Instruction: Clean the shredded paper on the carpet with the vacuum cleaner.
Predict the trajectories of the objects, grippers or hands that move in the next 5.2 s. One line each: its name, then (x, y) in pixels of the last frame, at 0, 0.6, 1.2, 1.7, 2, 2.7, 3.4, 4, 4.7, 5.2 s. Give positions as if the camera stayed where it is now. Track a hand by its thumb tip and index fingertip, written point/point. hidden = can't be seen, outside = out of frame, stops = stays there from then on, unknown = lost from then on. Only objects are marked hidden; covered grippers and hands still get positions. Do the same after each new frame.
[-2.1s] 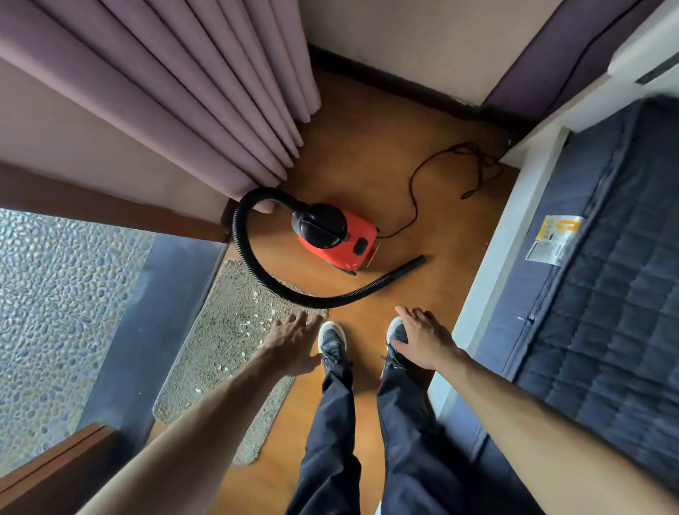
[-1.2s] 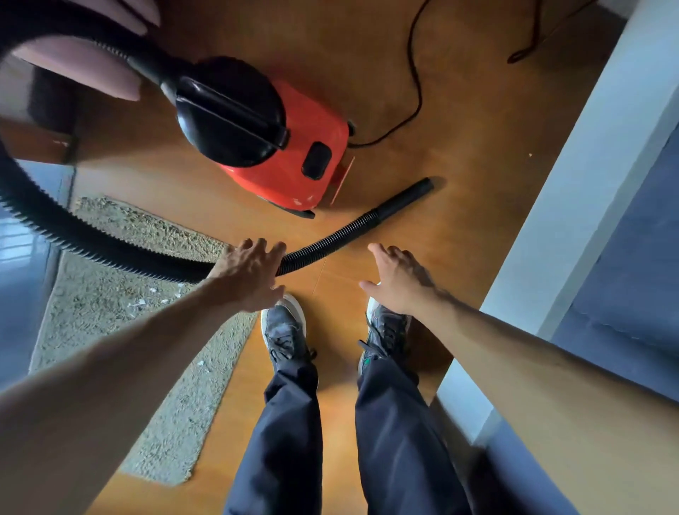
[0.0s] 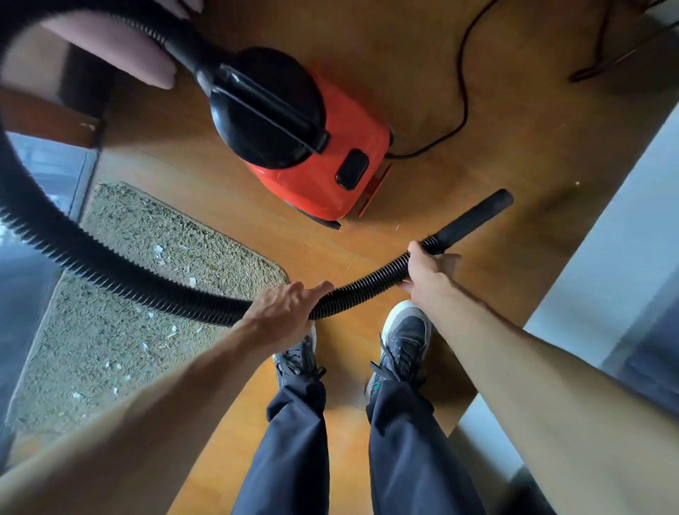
black ribbed vacuum hose with nozzle: (175, 299) (122, 371) (29, 457) outside outside (40, 457) (167, 483) (173, 487) (141, 440) (169, 392)
left hand: (315, 307)/(333, 276) (376, 343)/(366, 289) (280, 358)/(258, 355) (118, 418)/(112, 382) (89, 430)/(20, 399) (139, 401)/(27, 407) (188, 404)/(139, 395) (200, 409)/(129, 404) (213, 360)/(164, 349) (221, 343)/(175, 330)
right hand: (412, 248)/(415, 262) (477, 176)/(522, 144) (38, 237)/(43, 144) outside outside (54, 377)/(34, 341) (151, 381)/(143, 347) (166, 381)/(159, 348) (268, 255)/(284, 266) (295, 196)/(360, 172)

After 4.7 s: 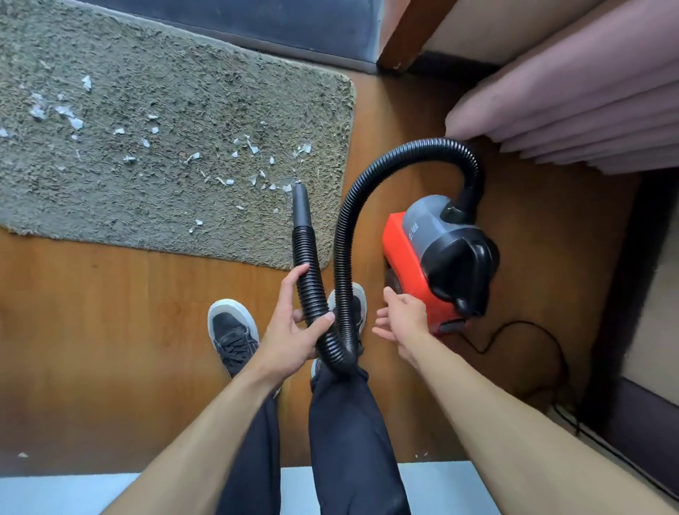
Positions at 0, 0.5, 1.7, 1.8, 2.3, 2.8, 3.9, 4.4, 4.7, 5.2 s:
black ribbed vacuum hose with nozzle: (344, 350) (355, 342) (329, 361) (324, 362) (289, 361) (276, 369) (291, 340) (290, 337) (293, 335) (286, 335)
left hand: (335, 314)/(315, 262) (338, 306)/(324, 258) (320, 321)/(303, 270) (315, 323)/(297, 272) (284, 326)/(269, 275) (267, 320)/(261, 278) (285, 293)/(280, 254) (282, 284)/(276, 247) (290, 280)/(287, 241) (267, 280)/(258, 244)
right hand: (388, 289)/(381, 302) (429, 287)/(452, 318) (286, 254)/(287, 231) (281, 259)/(281, 232) (262, 261)/(269, 231) (256, 262)/(257, 237) (276, 247)/(277, 225) (272, 237)/(273, 213) (284, 231)/(287, 209) (251, 234)/(253, 209)

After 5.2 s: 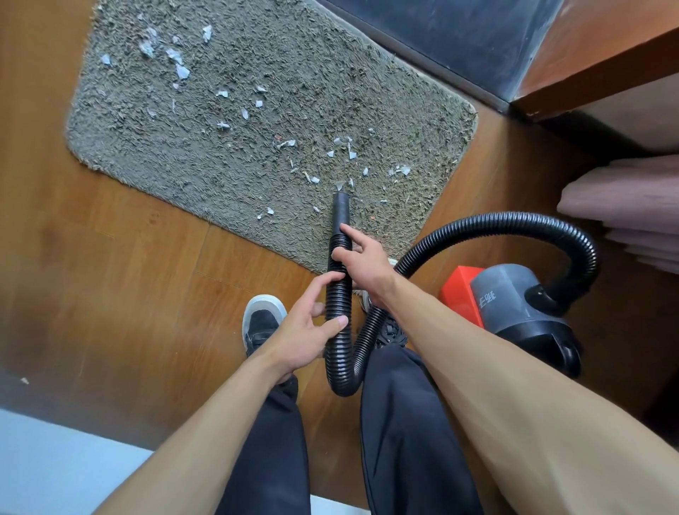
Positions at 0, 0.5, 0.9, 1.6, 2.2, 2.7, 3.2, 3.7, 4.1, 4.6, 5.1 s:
black ribbed vacuum hose with nozzle: (348, 379) (349, 373) (346, 372) (355, 359) (357, 357) (360, 372) (363, 365) (362, 358) (364, 355) stops
left hand: (347, 315)/(350, 274) (355, 309)/(360, 267) (341, 306)/(342, 265) (362, 298)/(370, 255) (371, 298)/(382, 255) (373, 319)/(386, 277) (387, 311)/(404, 269) (369, 289)/(380, 248) (387, 292)/(404, 253) (383, 277)/(398, 238) (372, 283)/(381, 242)
right hand: (336, 253)/(341, 224) (348, 247)/(355, 218) (326, 244)/(332, 213) (356, 234)/(365, 206) (366, 236)/(380, 210) (370, 254)/(384, 230) (385, 247)/(401, 226) (364, 226)/(374, 199) (387, 233)/(400, 209) (384, 219)/(399, 197) (365, 221)/(375, 194)

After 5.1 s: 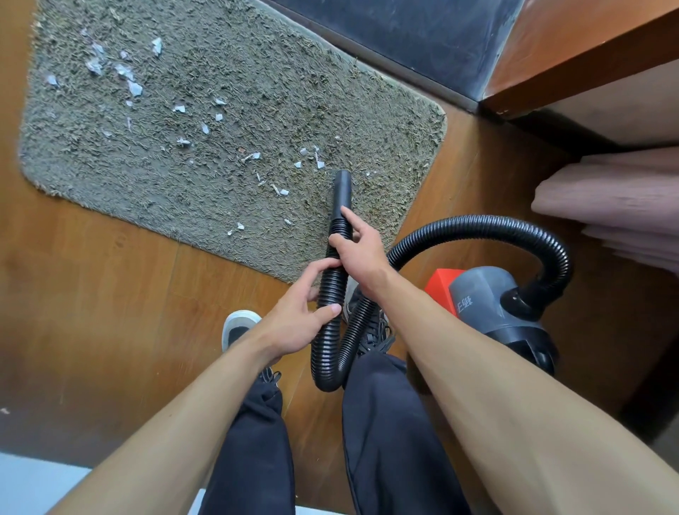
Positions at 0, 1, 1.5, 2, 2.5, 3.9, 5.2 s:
black ribbed vacuum hose with nozzle: (330, 375) (367, 350) (357, 363) (351, 365) (359, 359) (331, 342) (328, 368)
left hand: (337, 304)/(345, 262) (406, 271)/(424, 235) (373, 292)/(385, 253) (355, 295)/(363, 253) (380, 293)/(390, 253) (327, 275)/(321, 229) (326, 310)/(322, 265)
right hand: (332, 238)/(342, 207) (406, 211)/(421, 190) (366, 229)/(376, 202) (347, 228)/(358, 199) (389, 230)/(402, 206) (321, 200)/(326, 172) (327, 235)/(334, 207)

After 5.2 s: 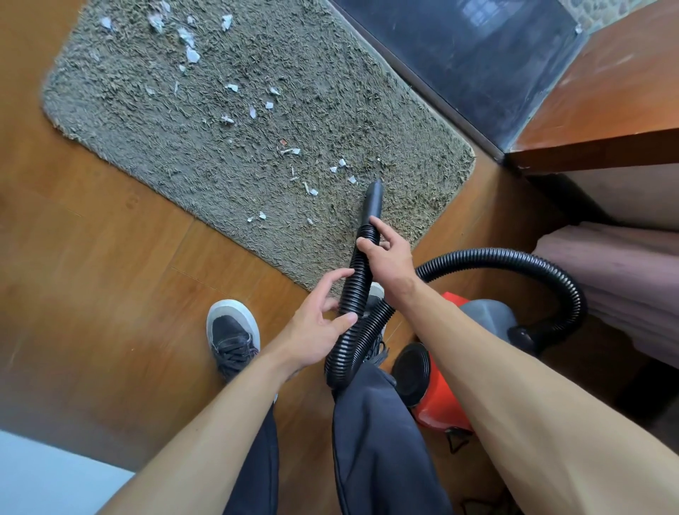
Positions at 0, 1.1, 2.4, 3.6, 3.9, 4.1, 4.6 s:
black ribbed vacuum hose with nozzle: (342, 372) (332, 367) (336, 365) (338, 384) (338, 377) (336, 381) (338, 385)
left hand: (354, 315)/(357, 270) (336, 300)/(335, 255) (340, 297)/(339, 253) (347, 325)/(345, 280) (348, 314)/(350, 269) (343, 319)/(343, 275) (339, 315)/(335, 271)
right hand: (359, 242)/(368, 217) (336, 224)/(344, 198) (340, 222)/(346, 196) (345, 250)/(349, 223) (354, 241)/(361, 216) (346, 245)/(353, 220) (337, 240)/(341, 214)

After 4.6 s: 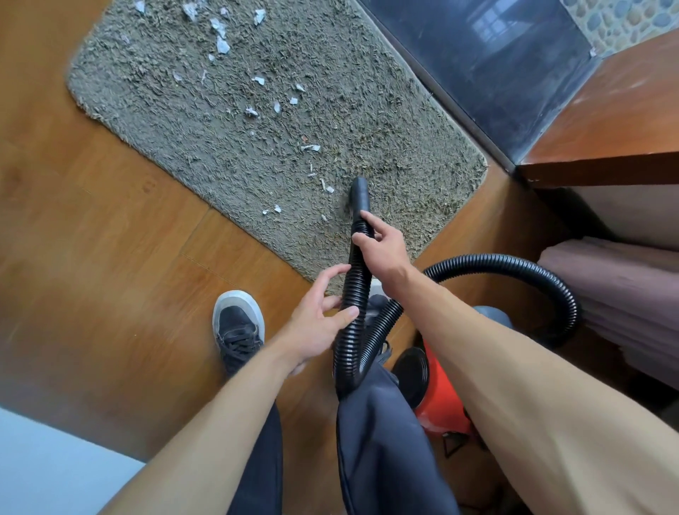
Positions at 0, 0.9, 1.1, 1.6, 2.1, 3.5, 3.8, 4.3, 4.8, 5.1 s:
black ribbed vacuum hose with nozzle: (350, 378) (318, 383) (317, 387) (322, 389) (309, 410) (278, 411) (267, 401) (277, 399) (281, 394) (293, 399)
left hand: (357, 309)/(355, 266) (315, 320)/(310, 279) (315, 325)/(310, 282) (333, 326)/(334, 283) (314, 353)/(308, 308) (274, 350)/(263, 309) (253, 348)/(240, 305) (268, 341)/(256, 299) (267, 336)/(253, 294) (284, 336)/(274, 292)
right hand: (355, 236)/(359, 212) (306, 244)/(310, 217) (305, 248)/(309, 221) (340, 256)/(346, 232) (311, 275)/(315, 250) (270, 269)/(274, 241) (241, 267)/(244, 237) (261, 260)/(266, 232) (252, 258)/(254, 229) (276, 256)/(280, 229)

